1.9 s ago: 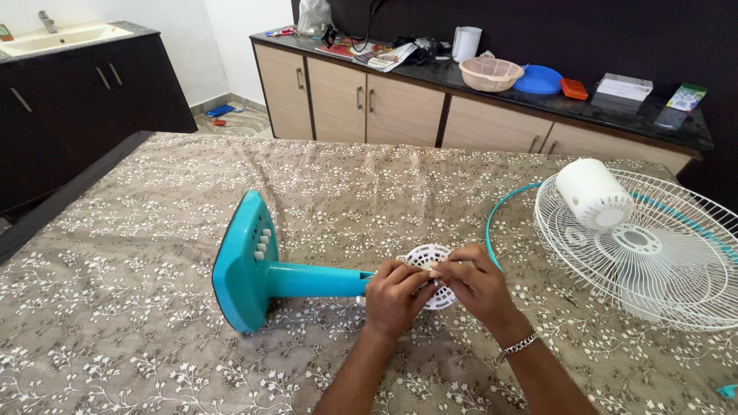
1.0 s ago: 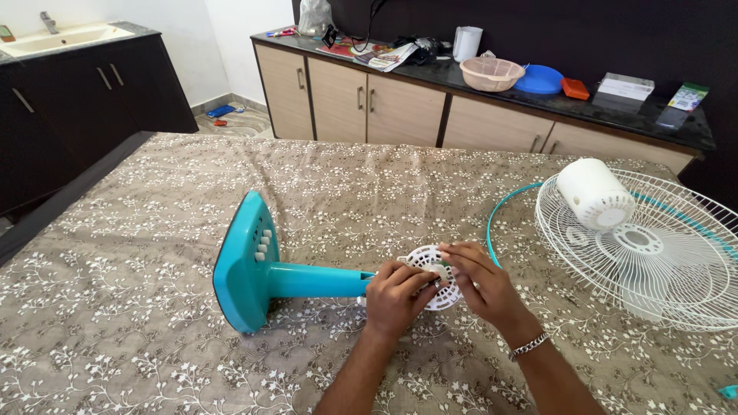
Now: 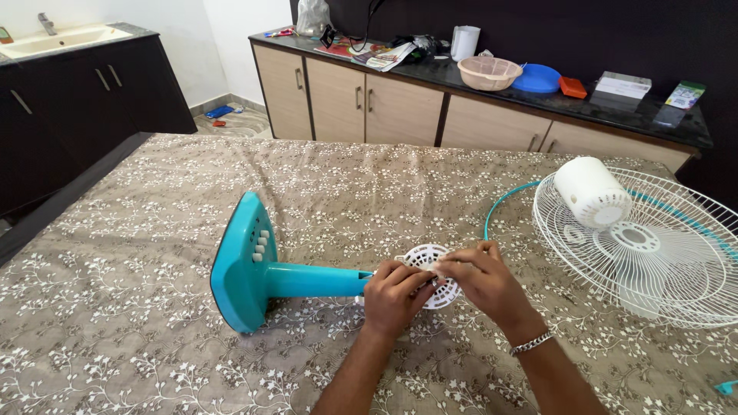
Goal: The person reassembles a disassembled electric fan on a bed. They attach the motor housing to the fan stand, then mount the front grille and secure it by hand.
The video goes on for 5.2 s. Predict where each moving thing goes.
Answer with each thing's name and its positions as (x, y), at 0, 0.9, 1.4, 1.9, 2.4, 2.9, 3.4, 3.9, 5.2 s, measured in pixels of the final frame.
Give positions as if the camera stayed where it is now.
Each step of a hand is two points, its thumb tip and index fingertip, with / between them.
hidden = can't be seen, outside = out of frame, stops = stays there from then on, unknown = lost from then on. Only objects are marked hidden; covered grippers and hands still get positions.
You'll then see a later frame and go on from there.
green-handled screwdriver: hidden hidden (494, 251) (476, 293) (481, 290) (495, 285) (488, 274) (483, 269) (473, 267)
left hand: (435, 282)/(429, 275) (435, 283)/(428, 277) (440, 285)/(423, 267) (437, 288)/(416, 254) (435, 314)/(422, 247) (434, 309)/(421, 245) (430, 301)/(416, 239) (430, 299)/(417, 242) (435, 303)/(417, 243)
right hand: (450, 276)/(441, 267) (430, 275)/(429, 264) (480, 251)/(477, 251) (450, 296)/(461, 276) (453, 292)/(463, 275) (499, 276)/(489, 277) (483, 277)/(480, 271) (483, 271)/(481, 260) (467, 265)/(476, 255)

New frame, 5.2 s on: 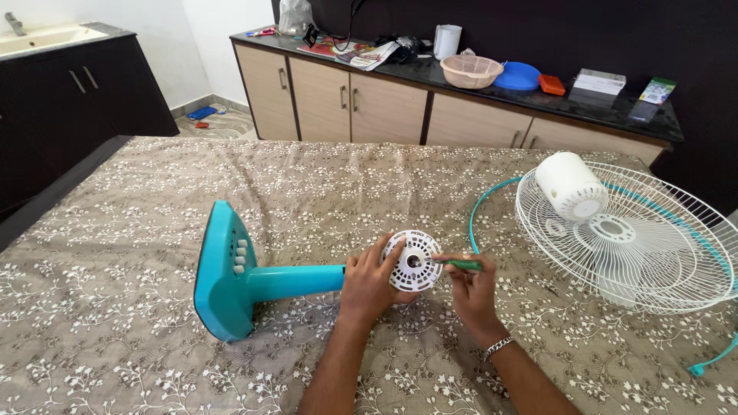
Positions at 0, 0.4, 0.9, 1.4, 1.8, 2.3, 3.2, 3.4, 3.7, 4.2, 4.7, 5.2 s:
green-handled screwdriver: (455, 263) (451, 261) (448, 259) (435, 258) stops
right hand: (450, 261)/(458, 251) (446, 264)/(460, 254) (442, 261)/(456, 250) (442, 266)/(438, 245) (442, 267)/(439, 251) (437, 269)/(435, 257) (438, 269)/(432, 258) (444, 264)/(442, 253) (434, 272)/(436, 258) (434, 272)/(435, 259) (440, 266)/(437, 252) (443, 271)/(439, 259)

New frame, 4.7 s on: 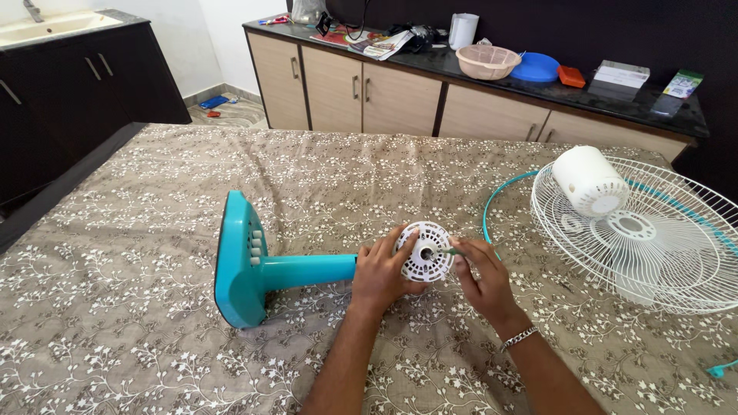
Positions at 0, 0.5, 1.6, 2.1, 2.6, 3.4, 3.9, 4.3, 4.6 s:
green-handled screwdriver: (450, 251) (449, 254) (473, 249) (446, 281) (444, 281) (441, 273) (435, 272) stops
right hand: (456, 259)/(453, 245) (459, 264)/(455, 252) (453, 254)/(462, 243) (426, 284)/(429, 268) (427, 279)/(432, 270) (426, 272)/(432, 262) (434, 276)/(433, 264) stops

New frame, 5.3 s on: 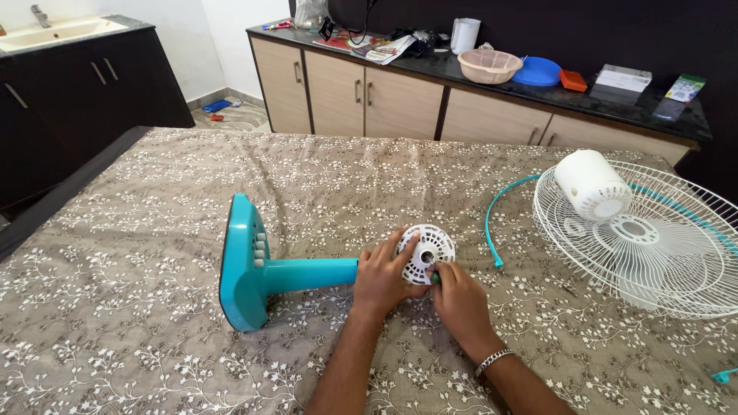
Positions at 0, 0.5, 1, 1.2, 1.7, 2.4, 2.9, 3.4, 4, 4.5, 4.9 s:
green-handled screwdriver: (436, 278) (448, 276) (461, 273) (443, 277) (436, 273) (435, 277) (432, 279) (433, 287) (436, 281) (450, 281) (455, 277)
right hand: (435, 284)/(437, 270) (438, 275)/(441, 269) (447, 268)/(444, 271) (433, 276)/(437, 271) (432, 276)/(439, 265) (433, 279)/(440, 266) (433, 284)/(439, 269) (432, 289)/(434, 271) (428, 280)/(436, 272) (429, 277)/(455, 264) (432, 274)/(455, 252)

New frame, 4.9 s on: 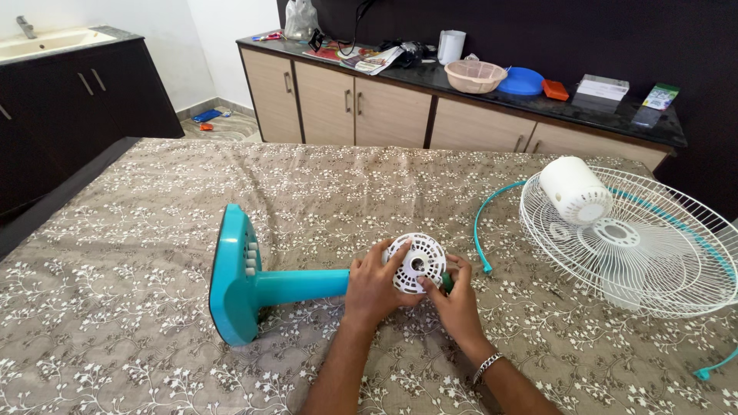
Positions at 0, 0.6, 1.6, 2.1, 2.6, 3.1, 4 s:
green-handled screwdriver: (446, 282) hidden hidden hidden (477, 265) (434, 286) (433, 288)
left hand: (418, 296)/(408, 242) (418, 303)/(408, 241) (420, 317)/(410, 248) (420, 304)/(408, 246) stops
right hand: (423, 280)/(446, 258) (420, 304)/(432, 251) (414, 281)/(425, 252) (422, 299)/(430, 246) (456, 261)/(454, 258) (417, 285)/(417, 276) (420, 289)/(417, 277)

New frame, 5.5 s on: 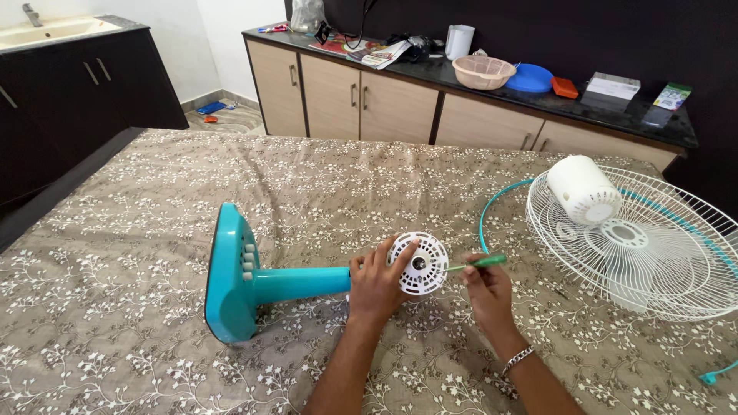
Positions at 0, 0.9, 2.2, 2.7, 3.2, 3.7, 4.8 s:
green-handled screwdriver: (475, 264) (450, 282) (427, 279) (428, 281) (426, 285) (428, 282) (422, 280)
left hand: (420, 298)/(414, 241) (420, 298)/(415, 241) (409, 283)/(416, 240) (411, 289)/(414, 242) (415, 291)/(414, 240) (404, 276)/(413, 240) (400, 273)/(414, 239)
right hand: (469, 270)/(464, 265) (443, 286)/(440, 276) (424, 292)/(427, 274) (423, 294)/(418, 288) (421, 296)/(423, 285) (422, 301)/(426, 290) (425, 301)/(420, 287)

